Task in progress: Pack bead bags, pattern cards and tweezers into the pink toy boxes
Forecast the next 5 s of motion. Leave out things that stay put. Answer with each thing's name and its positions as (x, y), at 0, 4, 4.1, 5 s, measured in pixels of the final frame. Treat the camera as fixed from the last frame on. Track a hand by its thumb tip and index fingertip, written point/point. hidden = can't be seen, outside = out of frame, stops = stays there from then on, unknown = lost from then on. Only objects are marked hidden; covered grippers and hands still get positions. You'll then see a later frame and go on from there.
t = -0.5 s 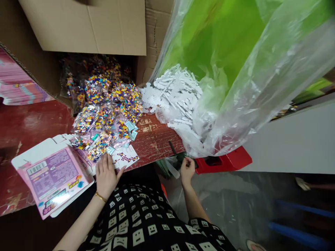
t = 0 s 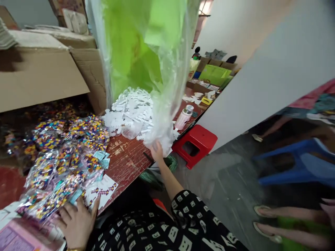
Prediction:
left hand: (97, 199)/(80, 196) (114, 177)/(108, 164) (115, 177)/(108, 163) (113, 161)/(107, 148)

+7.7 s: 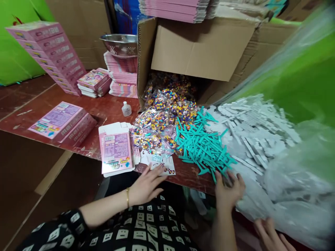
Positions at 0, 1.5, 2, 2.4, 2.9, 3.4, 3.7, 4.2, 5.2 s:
pink toy box: (116, 150) (96, 159) (112, 144) (116, 147) stops
bag of colorful beads: hidden hidden (142, 139) (147, 143) (131, 160) (157, 180) (157, 181) (163, 187) (150, 164)
white pattern card: hidden hidden hidden hidden hidden (163, 165) (163, 165) (152, 153) (174, 158)
left hand: (161, 189)/(167, 176) (100, 164)/(97, 160) (140, 146)/(136, 132) (146, 146)/(143, 151) (132, 158)/(131, 160) (155, 182)/(155, 176) (155, 183)/(154, 177) (160, 189)/(159, 184) (153, 163)/(151, 159)
right hand: (229, 182)/(232, 181) (165, 151)/(163, 151) (146, 140)/(148, 136) (166, 166)/(173, 167) (153, 162)/(155, 154) (155, 148)/(153, 143) (156, 131)/(151, 128) (152, 154)/(151, 145) (176, 157)/(176, 155)

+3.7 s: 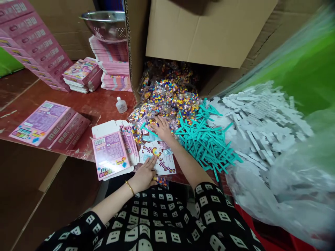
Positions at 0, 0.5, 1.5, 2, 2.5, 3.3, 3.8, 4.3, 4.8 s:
bag of colorful beads: (157, 181) (163, 187) (149, 167) (145, 170) (149, 162) (163, 161) (156, 162) (153, 161) (140, 163)
white pattern card: (155, 151) (151, 152) (174, 158) (204, 155) (260, 110) (167, 147) (155, 147) (156, 145) (144, 151)
teal plastic tweezers: hidden hidden hidden hidden hidden hidden (202, 140) (151, 139) (140, 150)
left hand: (155, 183)/(154, 176) (161, 190)/(159, 184) (151, 166)/(150, 161) (145, 167)/(144, 160) (148, 162)/(147, 156) (166, 151)/(163, 144) (158, 151)/(153, 145) (158, 149)/(155, 145) (147, 160)/(141, 151)
right hand: (154, 128)/(149, 124) (151, 153)/(149, 143) (177, 158)/(177, 155) (209, 154)/(207, 153) (268, 108)/(274, 109) (170, 147)/(171, 143) (194, 135)/(191, 131) (161, 157)/(155, 152) (138, 153)/(143, 139)

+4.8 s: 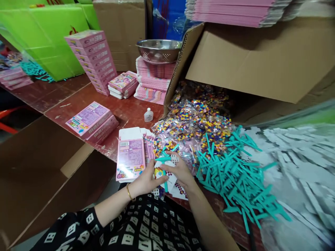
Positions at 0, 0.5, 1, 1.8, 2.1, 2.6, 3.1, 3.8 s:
pink toy box: (130, 158) (131, 156) (141, 175) (169, 206) (172, 213) (169, 218) (170, 218) (89, 124)
bag of colorful beads: (161, 178) (132, 132) (143, 174) hidden hidden hidden hidden hidden
white pattern card: (165, 166) (133, 125) (144, 166) hidden hidden hidden hidden hidden
teal plastic tweezers: (163, 165) (133, 123) (167, 168) (181, 182) hidden hidden hidden hidden
left hand: (169, 178)/(163, 166) (135, 166)/(118, 152) (137, 200)/(131, 179) (169, 199)/(163, 184) (166, 197)/(161, 185) (164, 185)/(158, 172) (166, 174)/(164, 172) (81, 119)/(81, 117)
right hand: (162, 168)/(167, 154) (131, 117)/(134, 115) (158, 172)/(176, 152) (182, 187)/(179, 180) (181, 194)/(182, 180) (184, 194)/(183, 194) (186, 188)/(181, 182) (186, 181)/(183, 172)

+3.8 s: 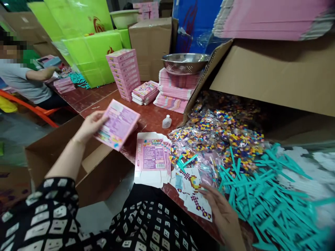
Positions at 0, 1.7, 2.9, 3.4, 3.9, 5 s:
pink toy box: (117, 124) (125, 120) stops
pink toy box: (151, 158) (168, 190) (170, 209) (169, 200) (157, 231) (168, 196)
left hand: (113, 119)/(112, 117) (176, 171)/(161, 146) (179, 186)/(173, 181) (175, 178)/(169, 175) unknown
right hand: (206, 195)/(203, 185) (184, 181)/(202, 162) (189, 191)/(186, 188) (194, 196)/(196, 183) outside (200, 183)/(198, 176)

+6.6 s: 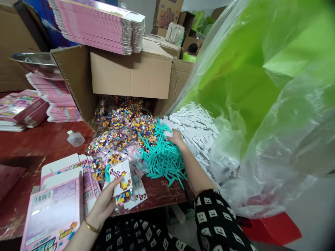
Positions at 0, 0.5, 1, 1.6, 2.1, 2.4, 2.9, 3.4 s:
pink toy box: (55, 213) (55, 213) (55, 213) (55, 213) (55, 213) (61, 212) (59, 226) (86, 214)
bag of colorful beads: (125, 196) (119, 192) (106, 208) (110, 200) (68, 210) (59, 170) (24, 213) (76, 211)
white pattern card: (121, 178) (114, 176) (105, 188) (101, 188) (51, 198) (49, 164) outside hidden
white plastic grid plate: (169, 129) (164, 138) (108, 187) (102, 192) (64, 191) (57, 157) (18, 201) (81, 214)
teal plastic tweezers: hidden hidden (142, 142) (105, 191) (75, 184) (65, 159) (48, 192) (84, 209)
left hand: (126, 177)/(127, 176) (115, 174)/(119, 173) (112, 188)/(112, 183) (96, 189)/(109, 179) (71, 200)/(67, 185) (57, 208)/(23, 206) (47, 218)/(40, 213) (60, 244)/(39, 241)
right hand: (167, 136)/(170, 131) (174, 131)/(179, 124) (142, 151)/(142, 149) (104, 177)/(107, 170) (66, 190)/(71, 170) (55, 156)/(68, 146) (33, 196)/(44, 187) (77, 210)/(68, 200)

